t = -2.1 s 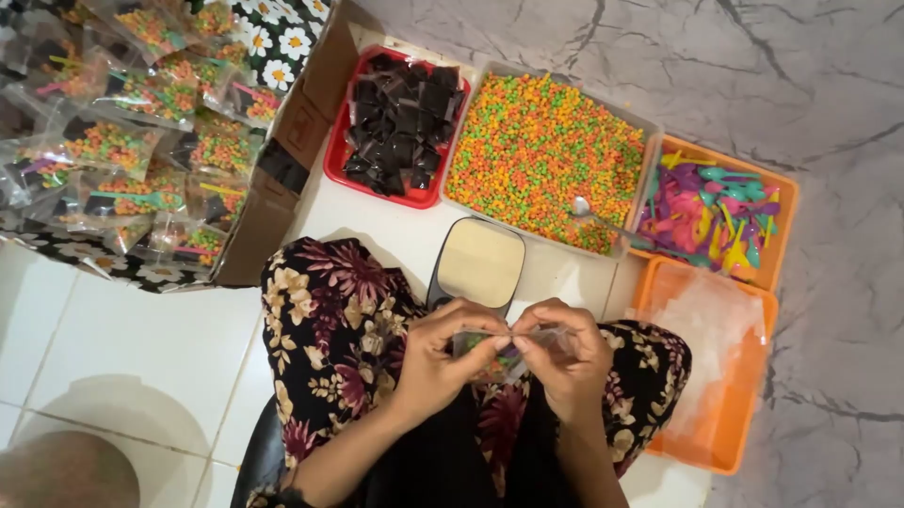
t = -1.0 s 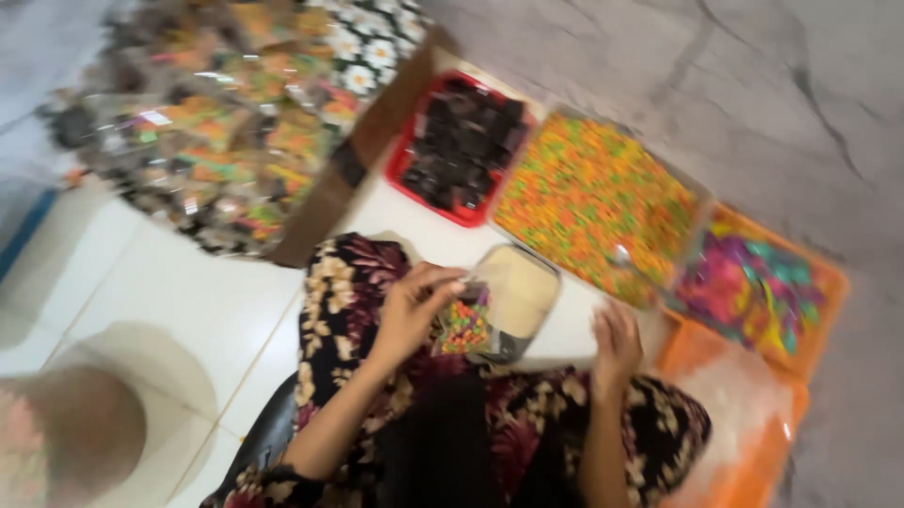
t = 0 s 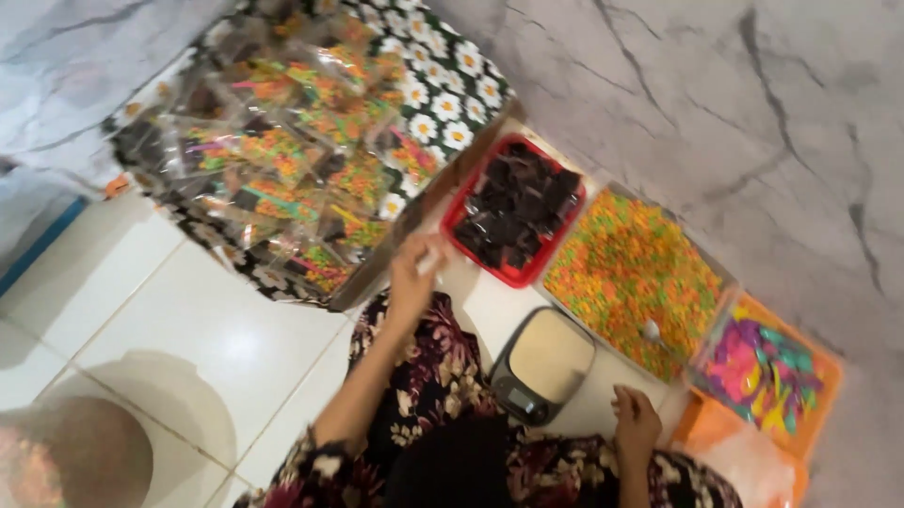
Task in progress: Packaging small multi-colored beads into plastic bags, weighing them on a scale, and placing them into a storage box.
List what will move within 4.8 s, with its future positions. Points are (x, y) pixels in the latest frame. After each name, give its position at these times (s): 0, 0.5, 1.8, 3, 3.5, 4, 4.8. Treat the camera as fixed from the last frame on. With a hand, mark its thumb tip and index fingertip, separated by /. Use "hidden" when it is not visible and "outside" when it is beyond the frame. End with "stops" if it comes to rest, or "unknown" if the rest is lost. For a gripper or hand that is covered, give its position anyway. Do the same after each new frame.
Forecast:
clear plastic zip bag: hidden hidden (744, 487) (677, 486) outside outside outside
left hand: (443, 254)/(446, 249) (479, 328)/(486, 336) (539, 379)/(538, 352) outside/(723, 452) outside/(729, 504) outside/(699, 483) outside/(697, 470)
right hand: (621, 390)/(617, 388) (732, 453)/(742, 447) outside/(796, 502) outside outside/(749, 488) outside/(722, 482) outside/(716, 495)

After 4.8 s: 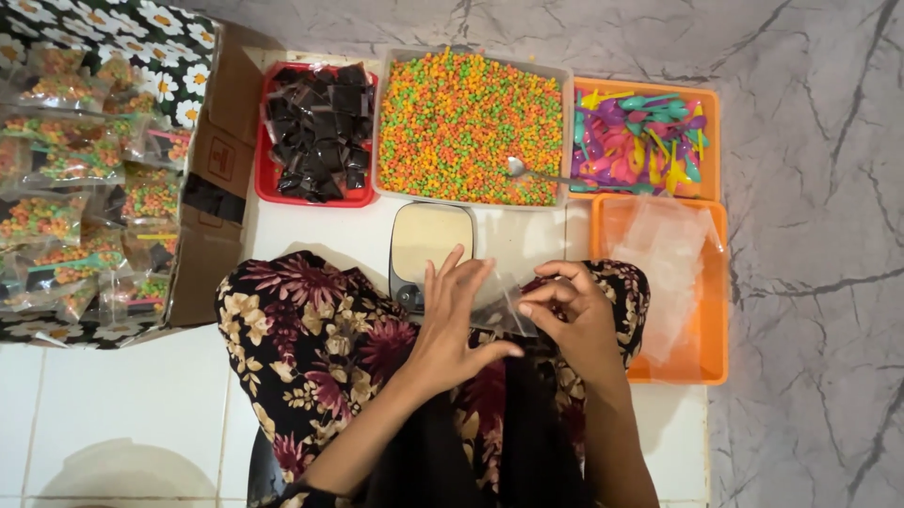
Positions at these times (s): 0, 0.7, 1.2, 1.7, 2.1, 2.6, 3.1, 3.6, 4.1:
clear plastic zip bag: (501, 308) (506, 318) (498, 325) (494, 324) (495, 321) (485, 321) (488, 326) (505, 325) (511, 293)
left hand: (526, 355)/(495, 260) (514, 330)/(489, 294) (511, 328)/(482, 297) (511, 335)/(506, 293) (501, 320)/(496, 278) (506, 317)/(468, 279) (513, 359)/(503, 292) (533, 371)/(551, 301) (534, 334)/(543, 270)
right hand: (519, 309)/(533, 270) (531, 316)/(528, 317) (515, 326)/(536, 325) (514, 330)/(531, 319) (523, 331)/(517, 326) (520, 318)/(503, 315) (508, 326)/(511, 335) (510, 335)/(512, 336) (523, 311)/(531, 314)

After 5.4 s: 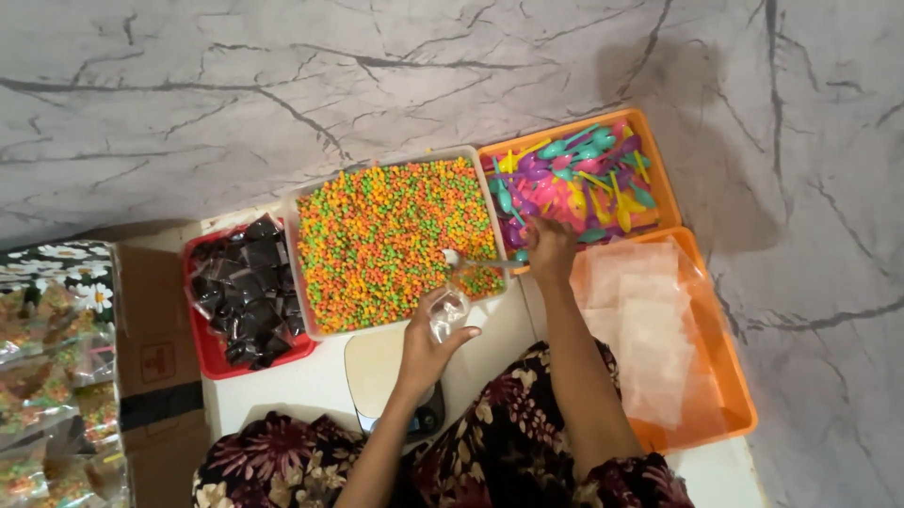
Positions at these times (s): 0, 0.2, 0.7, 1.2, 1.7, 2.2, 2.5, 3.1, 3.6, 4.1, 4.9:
clear plastic zip bag: (446, 313) (455, 301) (484, 289) (451, 367) (394, 423) (350, 405) (329, 384) (337, 349) (357, 289) (347, 295) (341, 290)
small teal plastic spoon: hidden hidden (545, 204) (456, 370) (391, 424) (344, 402) (321, 383) hidden hidden hidden hidden
metal spoon: (479, 262) (479, 262) (479, 262) (479, 262) (479, 262) (479, 262) (474, 261) (426, 266) (416, 237) (399, 265) (410, 245)
left hand: (480, 333)/(447, 291) (491, 322)/(456, 277) (513, 314)/(478, 266) (466, 392)/(453, 327) (424, 440)/(399, 384) (379, 417)/(348, 371) (359, 392)/(324, 347) (370, 360)/(325, 313) (381, 295)/(340, 260) (379, 308)/(336, 261) (372, 306)/(320, 262)
right hand: (529, 234)/(529, 219) (521, 231)/(522, 216) (570, 214)/(574, 210) (487, 361)/(480, 360) (406, 427)/(396, 425) (516, 268)/(539, 246) (507, 251)/(515, 237) (446, 255)/(439, 248) (474, 206)/(470, 189) (454, 255)/(446, 233) (469, 222)/(468, 200)

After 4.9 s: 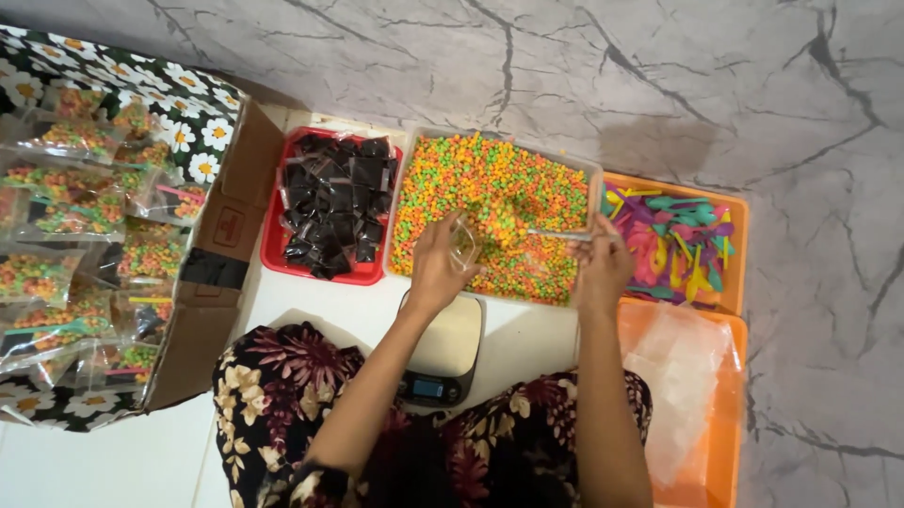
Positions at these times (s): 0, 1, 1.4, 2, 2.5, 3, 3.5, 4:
clear plastic zip bag: (463, 246) (449, 238) (460, 235) (485, 230) (456, 245) (485, 233) (477, 237) (484, 294)
metal spoon: (540, 233) (532, 243) (536, 227) (585, 226) (526, 269) (552, 232) (570, 260) hidden
left hand: (484, 272)/(459, 211) (469, 261)/(443, 210) (472, 261)/(453, 216) (497, 258)/(481, 208) (479, 276)/(456, 215) (496, 256)/(480, 206) (507, 262)/(481, 217) (479, 282)/(488, 253)
right hand: (597, 237)/(601, 217) (551, 253)/(553, 235) (586, 236)/(589, 217) (627, 251)/(641, 222) (559, 270)/(562, 254) (608, 233)/(613, 211) (604, 271)/(608, 258) (510, 299)/(536, 249)

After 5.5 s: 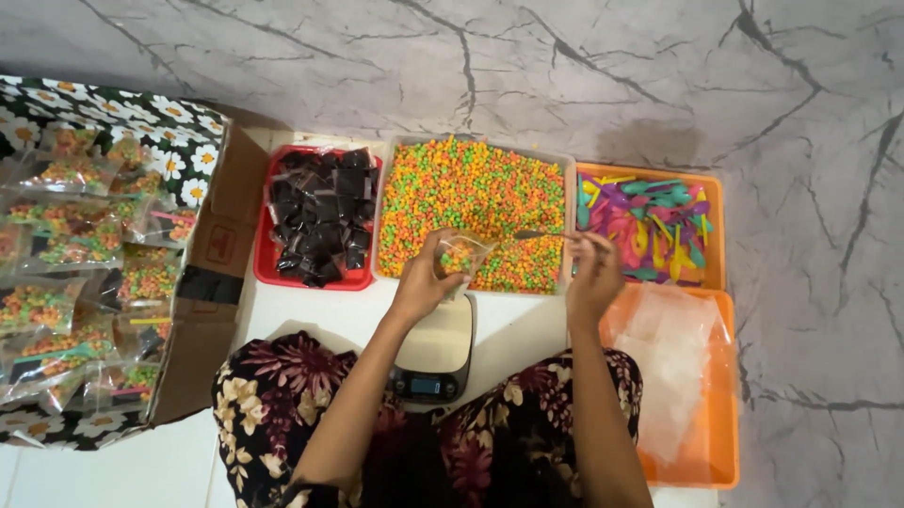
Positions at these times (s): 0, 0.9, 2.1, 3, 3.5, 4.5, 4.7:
clear plastic zip bag: (460, 258) (470, 259) (468, 258) (450, 325) (438, 347) stops
small teal plastic spoon: hidden (450, 297) (452, 293) (434, 339) (422, 366) stops
left hand: (469, 283)/(455, 233) (484, 275)/(475, 229) (481, 275)/(472, 226) (402, 327)/(406, 293) (358, 356)/(356, 336) (355, 366)/(353, 346) (358, 368)/(359, 348)
right hand: (585, 237)/(583, 234) (571, 216)/(566, 213) (578, 224)/(581, 215) (488, 315)/(491, 309) (487, 339)/(496, 317) (509, 328)/(515, 316) (477, 337)/(493, 316)

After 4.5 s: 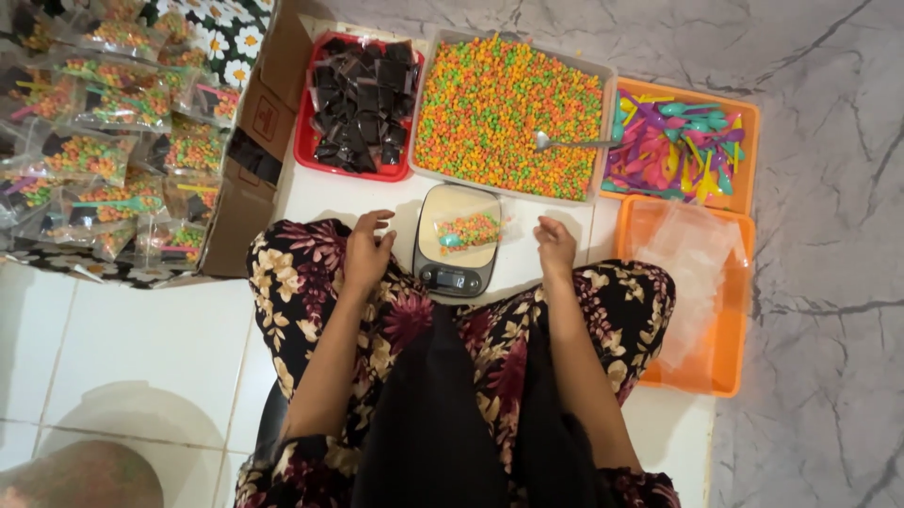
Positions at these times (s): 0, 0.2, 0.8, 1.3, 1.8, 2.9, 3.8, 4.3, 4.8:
clear plastic zip bag: (470, 231) (472, 230) (422, 165) (341, 60) (328, 45) (454, 150) (469, 198) (472, 224) (476, 218)
small dark sachet: hidden hidden hidden hidden (332, 77) (454, 170) (473, 206) (470, 228) (472, 228)
left hand: (392, 233)/(391, 215) (395, 235)/(396, 216) (378, 206)/(377, 191) (333, 123)/(326, 111) (363, 91)/(351, 82) (462, 179)/(456, 169) (468, 206)/(458, 207) (467, 223)/(462, 190) (472, 223)/(486, 201)
right hand: (535, 226)/(541, 216) (503, 233)/(519, 218) (463, 186)/(462, 179) (418, 102)/(415, 97) (398, 90)/(392, 80) (478, 183)/(480, 183) (489, 208)/(486, 215) (486, 226)/(482, 230) (490, 233)/(488, 214)

